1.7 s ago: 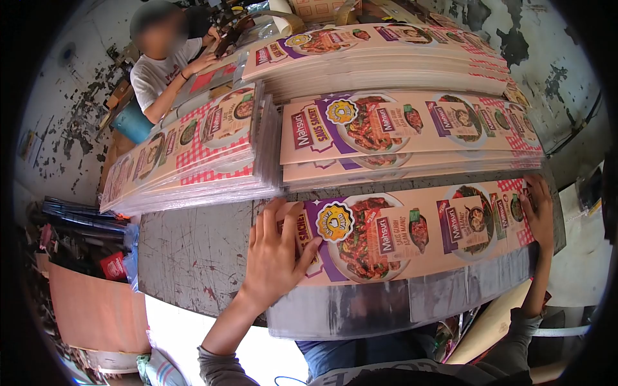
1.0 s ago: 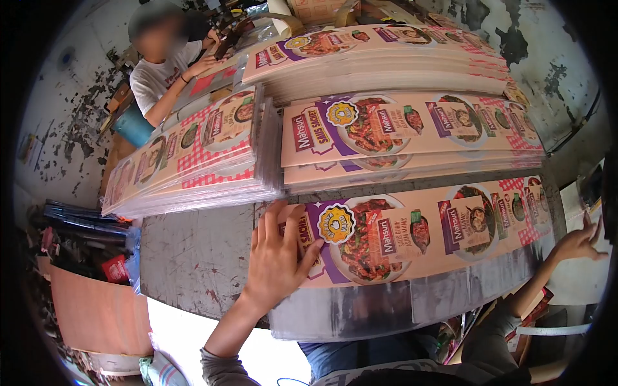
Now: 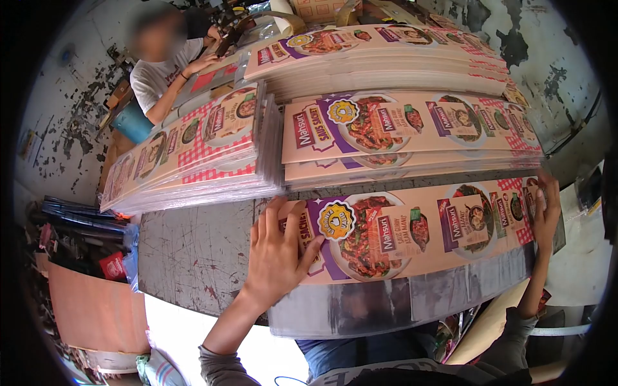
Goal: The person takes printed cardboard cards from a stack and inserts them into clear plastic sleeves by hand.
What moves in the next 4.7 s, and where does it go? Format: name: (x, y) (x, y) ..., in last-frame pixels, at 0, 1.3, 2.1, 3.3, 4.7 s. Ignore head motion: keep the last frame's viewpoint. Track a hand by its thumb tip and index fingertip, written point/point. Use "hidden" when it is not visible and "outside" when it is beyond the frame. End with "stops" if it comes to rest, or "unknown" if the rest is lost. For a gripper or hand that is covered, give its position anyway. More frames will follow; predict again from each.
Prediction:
printed cardboard card: (419, 231) (419, 232) (420, 236) (421, 250) (421, 250)
left hand: (317, 240)/(300, 203) (317, 241)/(300, 204) (312, 237)/(297, 203) (310, 235)/(292, 223) (311, 236)/(297, 220)
right hand: (538, 189)/(536, 175) (506, 194)/(509, 177) (507, 191)/(514, 181) (510, 188)/(515, 189) (509, 189)/(515, 190)

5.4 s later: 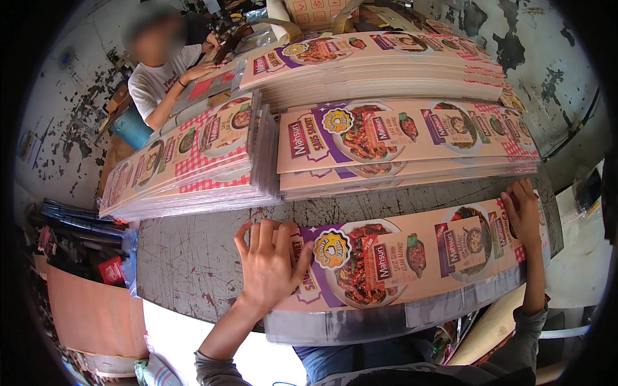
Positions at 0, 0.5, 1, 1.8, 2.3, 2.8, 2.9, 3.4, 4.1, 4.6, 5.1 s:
right hand: (505, 195)/(510, 195) (506, 196)/(511, 195) (505, 195)/(510, 194) (506, 194)/(512, 199) (508, 193)/(513, 198) (509, 195)/(513, 200) (509, 196)/(513, 200) (506, 206)/(512, 202) (542, 250)/(548, 221) (556, 241)/(549, 231) (524, 217)/(532, 195)

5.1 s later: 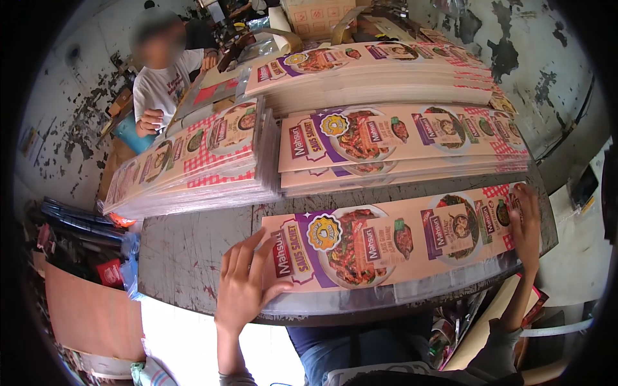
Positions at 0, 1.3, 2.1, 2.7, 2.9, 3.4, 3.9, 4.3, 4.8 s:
printed cardboard card: (403, 239) (404, 250) (404, 252) stops
clear plastic sleeve: (406, 286) (405, 254) stops
left hand: (297, 286)/(267, 240) (297, 260)/(281, 230) (287, 250)/(277, 225) (283, 239)/(276, 229) (280, 234)/(276, 227) stops
right hand: (514, 210)/(520, 189) (487, 213)/(500, 192) (486, 211)/(499, 196) (493, 206)/(502, 198) (494, 206)/(502, 199) (492, 204)/(502, 201) (492, 202)/(503, 200) (493, 205)/(502, 200) (513, 198)/(523, 196)

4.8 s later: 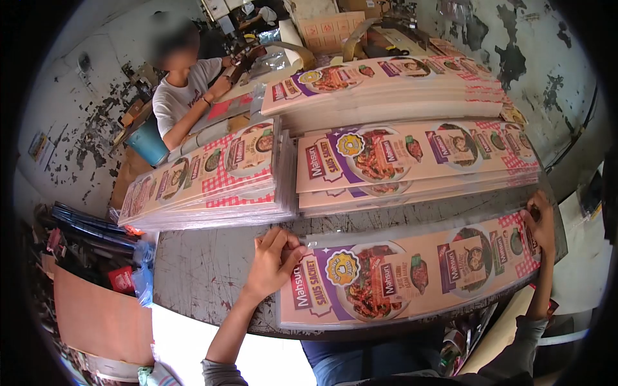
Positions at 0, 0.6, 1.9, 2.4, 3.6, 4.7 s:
printed cardboard card: (418, 274) (418, 274) (418, 274) (418, 274) (422, 273) (430, 268)
clear plastic sleeve: (418, 273) (418, 273) (418, 273) (418, 273) (422, 273) (430, 268)
left hand: (301, 250)/(293, 247) (301, 248)/(294, 246) (287, 244)/(280, 245) (284, 264)/(273, 239) (256, 316)/(273, 282) (275, 311)/(273, 277)
right hand: (523, 212)/(533, 210) (523, 208)/(532, 208) (523, 207)/(531, 211) (523, 206)/(531, 210) (336, 372)/(321, 340) (532, 267)/(511, 244)

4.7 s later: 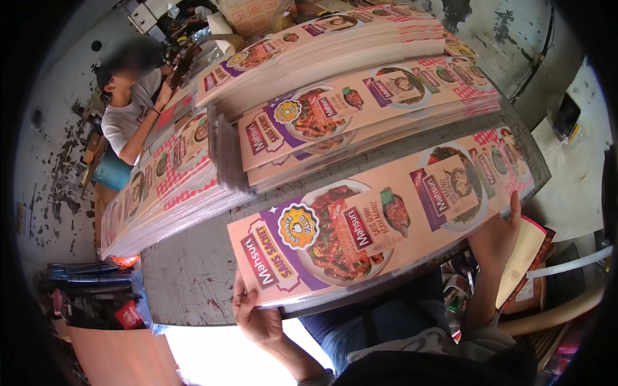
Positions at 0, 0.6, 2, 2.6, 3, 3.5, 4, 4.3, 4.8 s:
printed cardboard card: (394, 212) (392, 209) (359, 103) stops
clear plastic sleeve: (394, 212) (392, 209) (359, 103) stops
clear plastic sleeve: hidden hidden (395, 222) (393, 215) (396, 203) (392, 205) (390, 206) (390, 214) (392, 230)
left hand: (251, 294)/(243, 261) (254, 288)/(242, 257) (289, 229)/(273, 200) (307, 274)/(284, 239) (295, 267)/(274, 235) (295, 254)/(270, 227) (298, 253)/(268, 231) stops
right hand: (515, 192)/(484, 172) (539, 176)/(526, 161) (458, 120)/(446, 114) (380, 215)/(350, 181) (370, 233)/(342, 251) (381, 243)/(354, 269) (373, 244)/(342, 258) (365, 220)/(356, 153) (328, 192)/(277, 170)

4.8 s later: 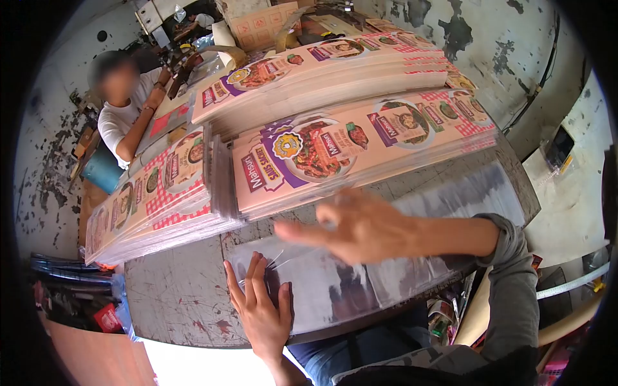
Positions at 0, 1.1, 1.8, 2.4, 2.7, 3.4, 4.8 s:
printed cardboard card: (301, 57) (305, 60) (335, 132) (250, 65) (176, 156) (366, 178) (372, 197)
left hand: (283, 284)/(260, 263) (281, 280)/(253, 257) (280, 269)/(267, 255) (281, 283)/(261, 294) (279, 281)/(259, 292) (246, 274)/(242, 269) (229, 268)/(224, 254)
right hand: (322, 229)/(275, 209) (363, 70)/(364, 50) (394, 140)/(387, 100) (303, 46)/(325, 44) (217, 127)/(248, 118) (423, 147)/(439, 132) (438, 170)/(457, 147)

